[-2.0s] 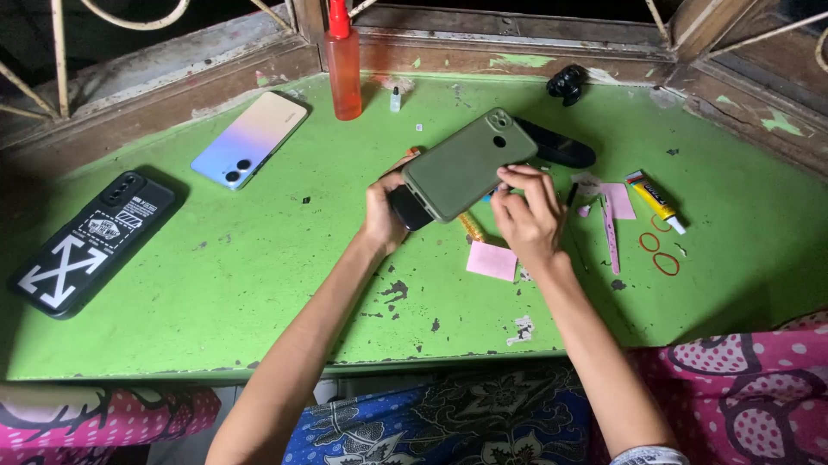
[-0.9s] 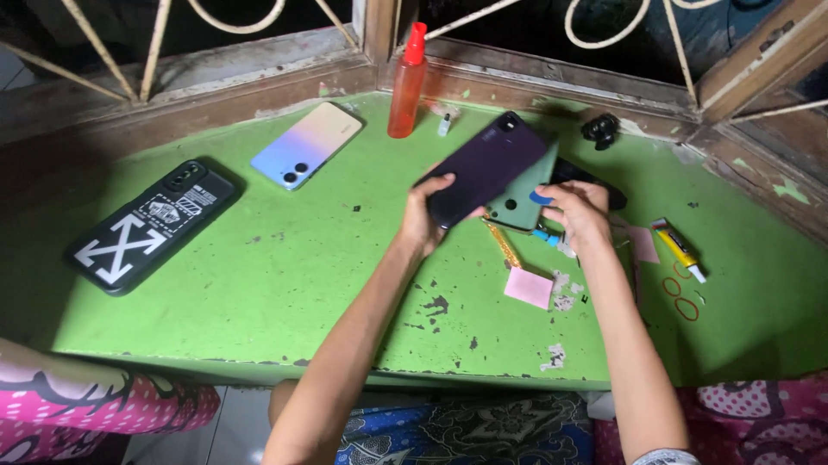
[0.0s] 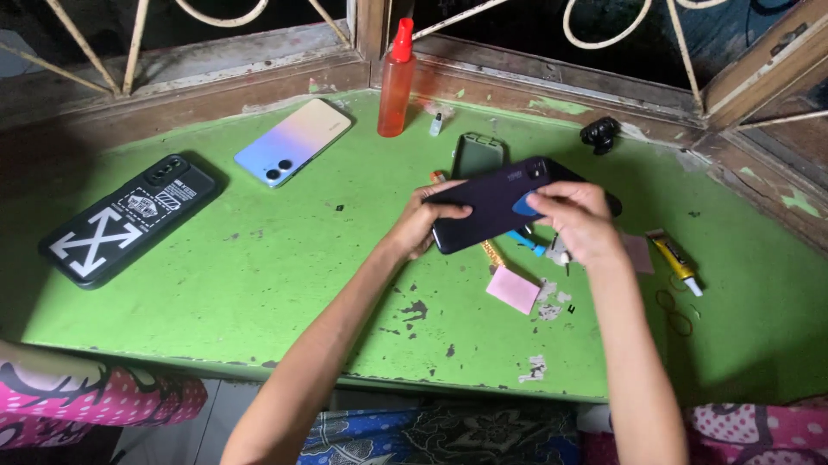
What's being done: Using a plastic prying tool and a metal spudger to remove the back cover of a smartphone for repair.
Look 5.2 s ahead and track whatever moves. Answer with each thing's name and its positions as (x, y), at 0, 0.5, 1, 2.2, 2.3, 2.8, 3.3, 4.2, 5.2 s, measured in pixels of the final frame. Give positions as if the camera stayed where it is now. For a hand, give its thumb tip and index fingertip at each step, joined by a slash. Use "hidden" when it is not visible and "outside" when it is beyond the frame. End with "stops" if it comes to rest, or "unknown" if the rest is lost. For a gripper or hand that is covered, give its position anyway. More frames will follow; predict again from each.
purple smartphone: (492, 204) (506, 195) (440, 193) (437, 207) (436, 207) (442, 209) (443, 206) (450, 212) (455, 217)
blue plastic prying pick: (527, 205) (534, 200) (469, 221) (523, 224) (523, 223) (523, 226) (520, 222) (509, 228) (498, 231)
left hand: (472, 214)/(474, 180) (486, 193)/(482, 191) (444, 179)/(438, 180) (473, 229)/(456, 209) (475, 229)/(456, 207) (477, 234)/(460, 211) (481, 228)/(464, 207) (486, 243)/(474, 220) (494, 249)/(483, 224)
right hand: (532, 199)/(535, 193) (543, 193)/(547, 193) (463, 226)/(474, 220) (526, 221)/(530, 216) (524, 222)/(528, 218) (521, 225)/(524, 223) (518, 223)/(522, 223) (505, 227)/(516, 227) (497, 231)/(506, 237)

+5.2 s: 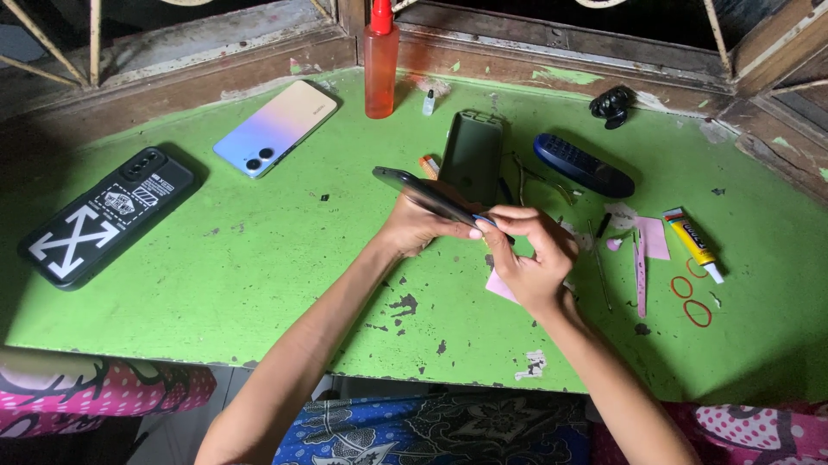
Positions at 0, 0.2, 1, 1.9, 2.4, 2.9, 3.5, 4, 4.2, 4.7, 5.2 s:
purple smartphone: (440, 204) (441, 204) (436, 198) (445, 197) (458, 206) (460, 208) (466, 217) (470, 221) (472, 224) (474, 227) (481, 234)
blue plastic prying pick: (485, 221) (489, 214) (465, 199) (480, 176) (496, 162) (499, 165) (503, 151) (505, 135) (505, 132) (513, 131) (504, 139)
left hand: (482, 240)/(471, 212) (486, 242)/(474, 211) (480, 238)/(466, 209) (477, 239)/(472, 198) (487, 252)/(483, 191) (488, 252)/(486, 194) (489, 259)/(489, 204) (493, 266)/(496, 207) (494, 271)/(497, 212) (494, 274)/(498, 218) (491, 288)/(501, 228)
right hand: (484, 220)/(494, 228) (488, 214)/(498, 214) (461, 199)/(478, 203) (475, 177)/(489, 175) (492, 157)/(502, 157) (495, 160)/(510, 168) (497, 147)/(510, 150) (497, 130)/(513, 129) (490, 131)/(505, 119) (503, 137)/(507, 109) (494, 159)/(492, 119)

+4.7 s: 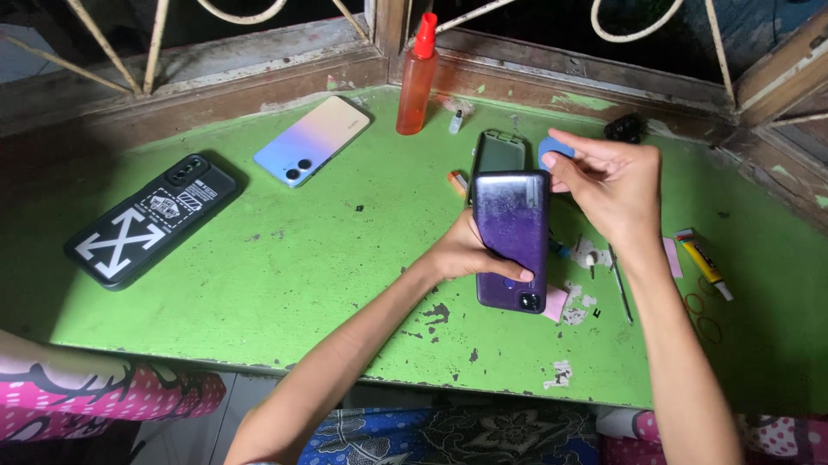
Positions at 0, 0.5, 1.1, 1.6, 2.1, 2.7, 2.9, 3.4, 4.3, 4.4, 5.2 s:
purple smartphone: (511, 240) (518, 247) (518, 254) (521, 256) (524, 245) (504, 173) (491, 171) (485, 170) (462, 184) stops
blue plastic prying pick: (555, 152) (548, 160) (548, 172) (552, 171) (571, 165) (593, 158) (578, 162) (558, 181) (534, 220) (528, 222) (527, 216)
left hand: (530, 284)/(534, 232) (527, 298)/(537, 241) (521, 305)/(536, 251) (524, 308)/(540, 252) (525, 293)/(538, 236) (479, 183)/(477, 173) (474, 172)/(463, 166) (507, 222)/(444, 123) (446, 190)/(461, 147) (441, 188)/(458, 148) (439, 188)/(456, 148)
right hand: (546, 158)/(551, 133) (537, 178)/(537, 141) (542, 187)/(535, 162) (538, 183)/(536, 158) (543, 195)/(559, 145) (571, 158)/(610, 145) (557, 161)/(594, 150) (545, 177)/(566, 176) (543, 215)/(541, 226) (536, 217)/(534, 229) (538, 216)/(530, 220)

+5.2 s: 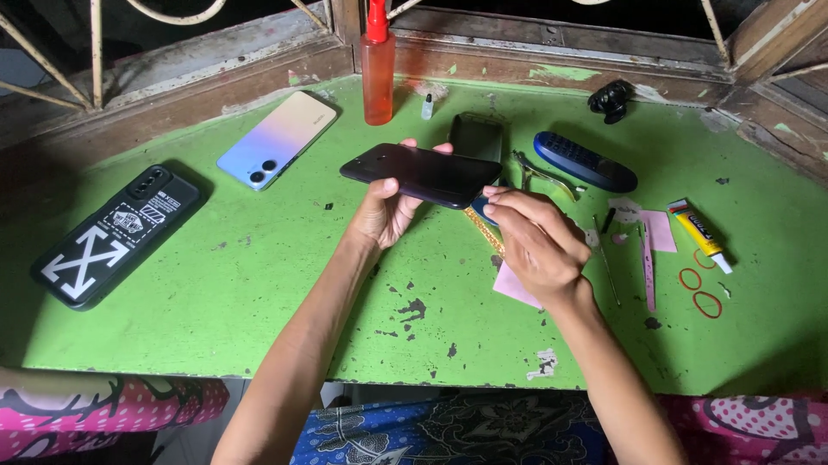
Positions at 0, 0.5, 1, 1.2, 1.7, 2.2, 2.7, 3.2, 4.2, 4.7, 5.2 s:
blue plastic prying pick: (483, 207) (487, 202) (477, 201) (482, 197) (481, 198) (483, 199) (484, 196) (491, 177) (491, 189) (493, 192) (512, 182)
left hand: (400, 182)/(417, 138) (406, 181)/(415, 141) (410, 186)/(420, 150) (404, 185)/(414, 148) (396, 184)/(418, 147) (399, 189)/(419, 150) (394, 184)/(418, 152) (400, 168)/(429, 135) (420, 172)/(416, 123) (428, 178)/(419, 125) (436, 186)/(425, 123)
right hand: (494, 205)/(486, 211) (506, 203)/(490, 200) (487, 213)/(472, 213) (507, 196)/(490, 192) (499, 198)/(483, 199) (499, 203)/(482, 198) (500, 198)/(487, 192) (496, 186)/(501, 166) (487, 198)/(504, 178) (490, 198)/(507, 184) (509, 178)/(521, 170)

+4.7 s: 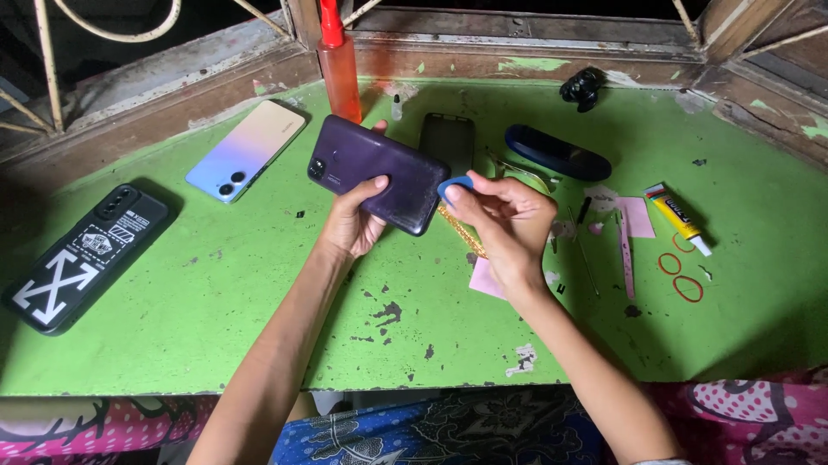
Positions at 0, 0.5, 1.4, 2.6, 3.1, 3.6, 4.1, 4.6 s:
purple smartphone: (378, 174) (382, 175) (373, 179) (411, 208) (417, 217) (421, 217) (424, 219) (430, 225)
blue plastic prying pick: (454, 189) (474, 177) (467, 181) (459, 186) (459, 183) hidden hidden hidden
left hand: (390, 179)/(380, 126) (398, 187)/(385, 123) (391, 197)/(379, 136) (426, 236)/(428, 188) (433, 247)/(438, 203) (434, 245)/(442, 202) (439, 245)/(446, 203) (440, 252)/(448, 211)
right hand: (451, 196)/(468, 180) (469, 174)/(483, 164) (465, 177)/(475, 166) (450, 188)/(461, 179) (450, 186)/(462, 178) (451, 182)/(464, 177) (449, 181)/(460, 177) (453, 176)/(466, 171)

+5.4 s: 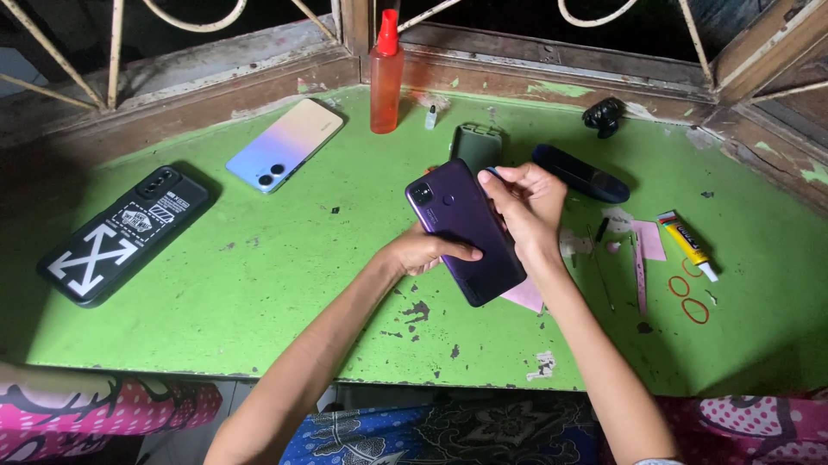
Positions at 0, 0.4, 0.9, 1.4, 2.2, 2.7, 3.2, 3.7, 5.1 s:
purple smartphone: (466, 231) (468, 233) (468, 233) (465, 236) (467, 235) (472, 233) (470, 228) (479, 234) (485, 248)
left hand: (478, 257)/(485, 217) (481, 261)/(489, 218) (487, 261)/(491, 215) (485, 266)/(492, 219) (494, 267)/(498, 219) (499, 272)/(504, 219) (493, 262)/(494, 228) (502, 272)/(504, 232) (508, 284)/(520, 233)
right hand: (483, 173)/(496, 175) (481, 167)/(495, 171) (482, 167)/(492, 171) (480, 168)/(495, 173) (478, 160)/(493, 165) (482, 165)/(496, 163) (476, 159)/(494, 155) (482, 168)/(502, 162) (473, 190)/(487, 171)

